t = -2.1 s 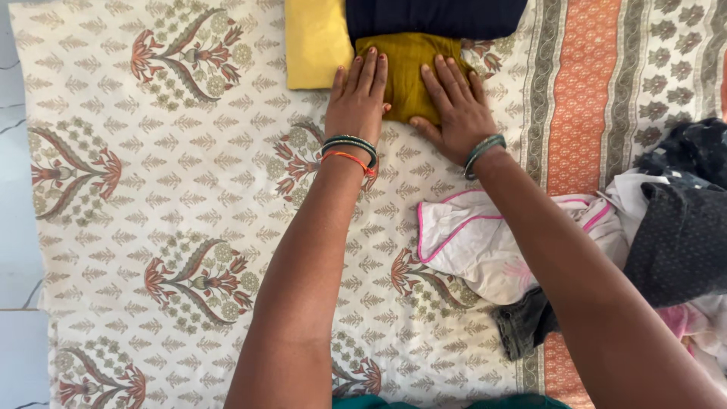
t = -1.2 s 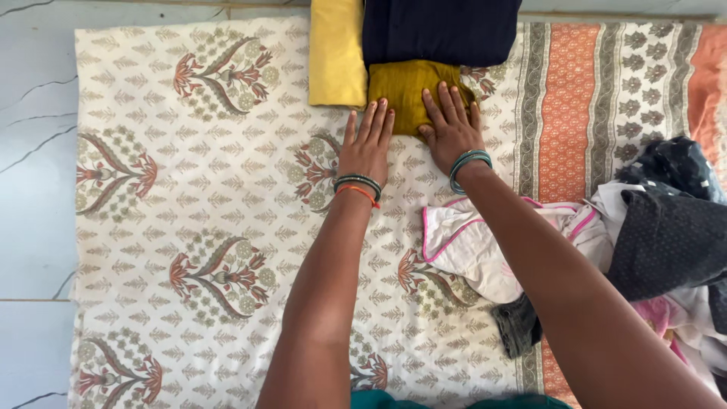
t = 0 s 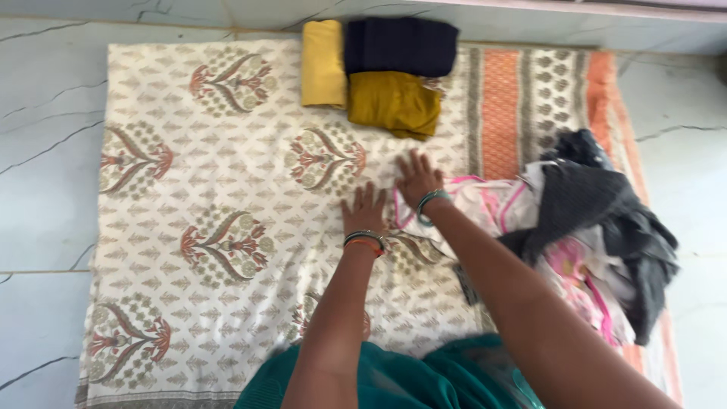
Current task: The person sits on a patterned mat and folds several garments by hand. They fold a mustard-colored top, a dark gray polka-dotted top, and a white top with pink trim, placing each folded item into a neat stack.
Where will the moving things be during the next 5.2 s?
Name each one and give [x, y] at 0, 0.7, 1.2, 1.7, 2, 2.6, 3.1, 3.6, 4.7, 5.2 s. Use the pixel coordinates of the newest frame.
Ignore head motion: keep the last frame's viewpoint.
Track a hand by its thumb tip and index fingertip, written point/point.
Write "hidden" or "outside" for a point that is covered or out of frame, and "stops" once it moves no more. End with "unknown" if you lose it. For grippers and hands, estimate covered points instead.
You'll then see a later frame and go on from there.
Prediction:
dark gray polka-dotted shirt: [591, 208] [591, 208] [603, 192] [473, 234] [401, 230] [419, 221] [431, 236] [421, 227] [408, 229] [399, 202]
left hand: [385, 222]/[383, 189] [396, 266]/[401, 240] [402, 263]/[409, 237] [363, 226]/[367, 226] [305, 234]/[297, 221] [321, 255]/[328, 243] [348, 263]/[353, 245] [315, 252]/[314, 235] [314, 206]/[269, 173] [322, 267]/[276, 258]
right hand: [400, 183]/[401, 158] [501, 232]/[506, 210] [557, 205]/[562, 179] [359, 268]/[352, 252] [408, 269]/[409, 240] [478, 236]/[483, 227] [464, 293]/[458, 264] [482, 271]/[481, 264] [514, 186]/[533, 150] [422, 318]/[418, 277]

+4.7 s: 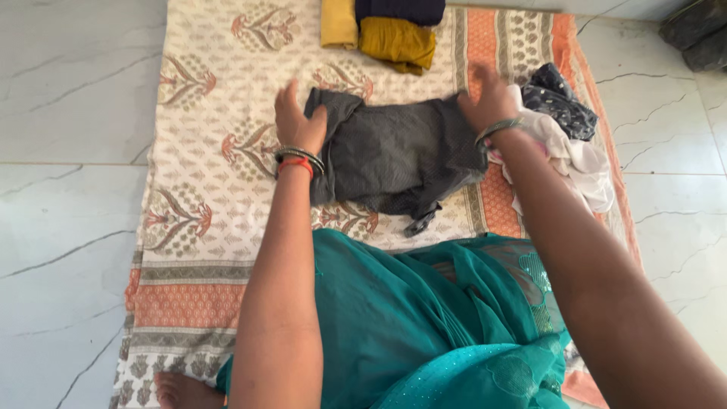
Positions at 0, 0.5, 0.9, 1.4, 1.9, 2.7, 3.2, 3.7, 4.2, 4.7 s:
dark gray polka-dotted shirt: [392, 153] [385, 148] [385, 153] [390, 142] [385, 150] [385, 161] [387, 165] [385, 176] [381, 179] [371, 152]
left hand: [322, 106]/[292, 78] [322, 188]/[285, 182] [316, 176]/[316, 186] [291, 151]/[279, 142] [338, 175]/[342, 187] [330, 189]/[316, 197] [371, 207]/[348, 206] [325, 164]/[313, 135] [294, 115]/[286, 120] [251, 17]/[244, 15]
right hand: [464, 95]/[475, 69] [404, 231]/[401, 197] [412, 223]/[409, 214] [497, 118]/[489, 120] [467, 150]/[457, 154] [424, 221]/[415, 194] [439, 228]/[436, 215] [440, 133]/[437, 128] [431, 133]/[430, 126] [430, 100]/[434, 95]

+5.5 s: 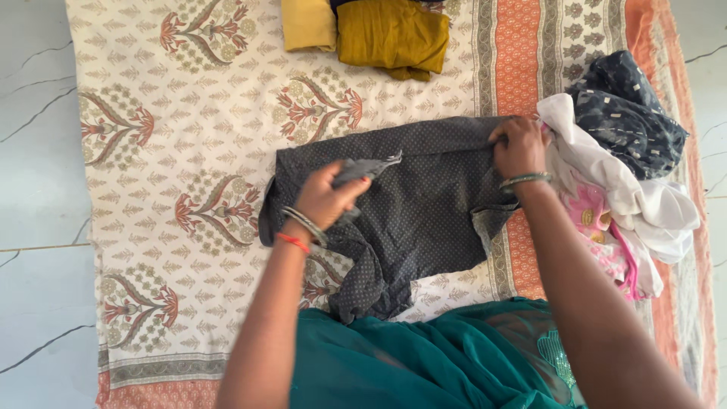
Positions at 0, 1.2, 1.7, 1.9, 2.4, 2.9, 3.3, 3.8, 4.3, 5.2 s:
dark gray polka-dotted shirt: [403, 204] [404, 202] [398, 206] [399, 204] [390, 200] [385, 199] [388, 198] [390, 201] [394, 203] [391, 211]
left hand: [368, 183]/[363, 183] [310, 201]/[290, 204] [276, 196]/[269, 202] [281, 196]/[278, 203] [296, 207]/[290, 207] [273, 199]/[274, 193] [267, 204]/[281, 194] [268, 217]/[279, 206] [352, 231]/[351, 224] [313, 247]/[310, 255]
right hand: [502, 141]/[495, 137] [503, 158]/[504, 149] [496, 169]/[496, 160] [503, 166]/[493, 149] [403, 210]/[384, 190] [394, 241]/[394, 229] [405, 261]/[391, 242] [430, 264]/[413, 253] [402, 314]/[382, 315] [470, 180]/[467, 177]

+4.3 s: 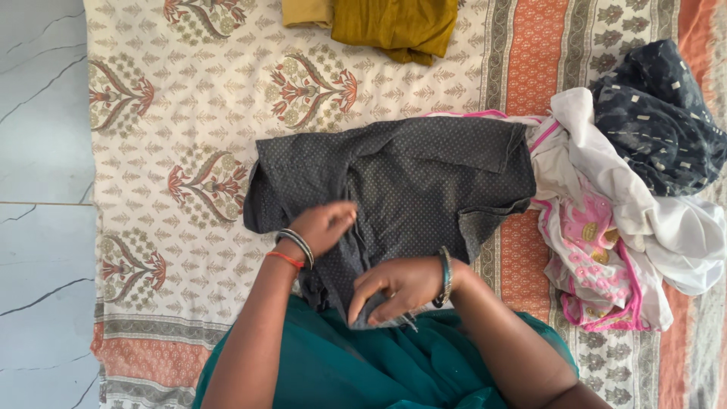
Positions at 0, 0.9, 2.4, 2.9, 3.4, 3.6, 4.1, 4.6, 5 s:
dark gray polka-dotted shirt: [389, 193] [389, 198] [389, 204] [386, 201] [387, 200] [386, 205] [387, 202] [374, 211] [383, 214]
left hand: [346, 215]/[348, 206] [303, 228]/[302, 235] [293, 188]/[287, 189] [301, 159]/[288, 149] [328, 183]/[327, 172] [321, 183]/[318, 170] [307, 200]/[300, 177] [327, 296]/[292, 231] [318, 319]/[308, 281]
right hand: [370, 319]/[350, 315] [485, 170]/[482, 167] [468, 153]/[467, 146] [474, 149]/[480, 138] [448, 168]/[440, 149] [447, 179]/[443, 153] [450, 179]/[448, 145] [477, 207]/[465, 190] [486, 244]/[478, 229]

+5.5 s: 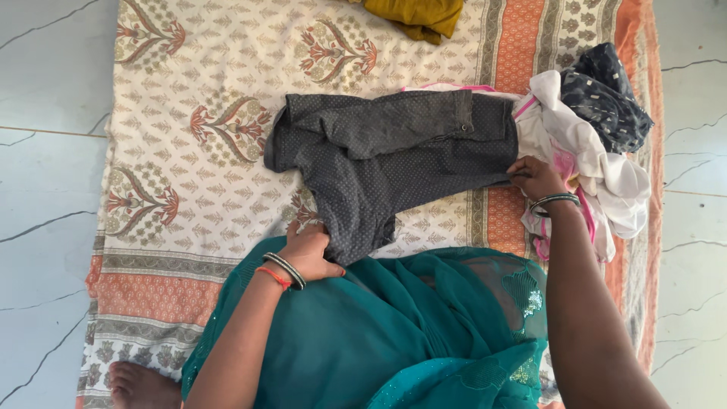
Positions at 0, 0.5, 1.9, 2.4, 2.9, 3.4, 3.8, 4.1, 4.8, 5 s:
dark gray polka-dotted shirt: [384, 157] [393, 142] [404, 131] [411, 126] [404, 131] [403, 132] [399, 142] stops
left hand: [339, 274]/[325, 241] [298, 151]/[293, 146] [346, 154]/[360, 167] [335, 127]/[349, 132] [331, 131]/[347, 120] [318, 130]/[329, 127] [344, 165]/[339, 183] [348, 197]/[350, 179] [308, 168]/[304, 153] [333, 174]/[324, 147]
right hand: [512, 180]/[510, 173] [524, 160]/[522, 152] [422, 141]/[413, 122] [414, 202]/[394, 206] [407, 154]/[406, 128] [423, 168]/[424, 169] [462, 131]/[468, 121] [467, 147]/[475, 125] [480, 149]/[489, 108] [481, 149]/[487, 116]

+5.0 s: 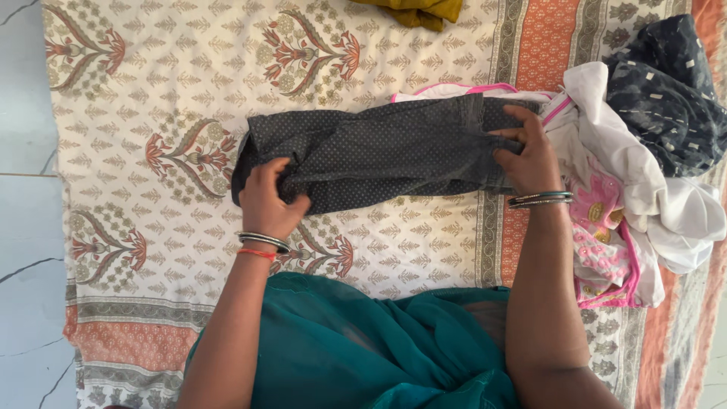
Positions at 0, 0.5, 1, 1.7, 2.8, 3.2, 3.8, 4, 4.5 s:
dark gray polka-dotted shirt: [386, 153] [385, 155] [383, 154] [385, 156] [382, 156] [376, 165] stops
left hand: [300, 194]/[285, 163] [287, 202]/[289, 194] [286, 164]/[290, 143] [293, 178]/[287, 175] [293, 223]/[284, 168] [239, 214]/[250, 191] [334, 194]/[329, 160] [359, 190]/[353, 159] [388, 191]/[385, 159]
right hand: [494, 154]/[506, 107] [489, 157]/[492, 119] [491, 159]/[495, 122] [490, 160]/[497, 118] [506, 165]/[523, 138] [509, 164]/[521, 141] [528, 140]/[532, 128] [513, 150]/[513, 135] [515, 151]/[547, 119]

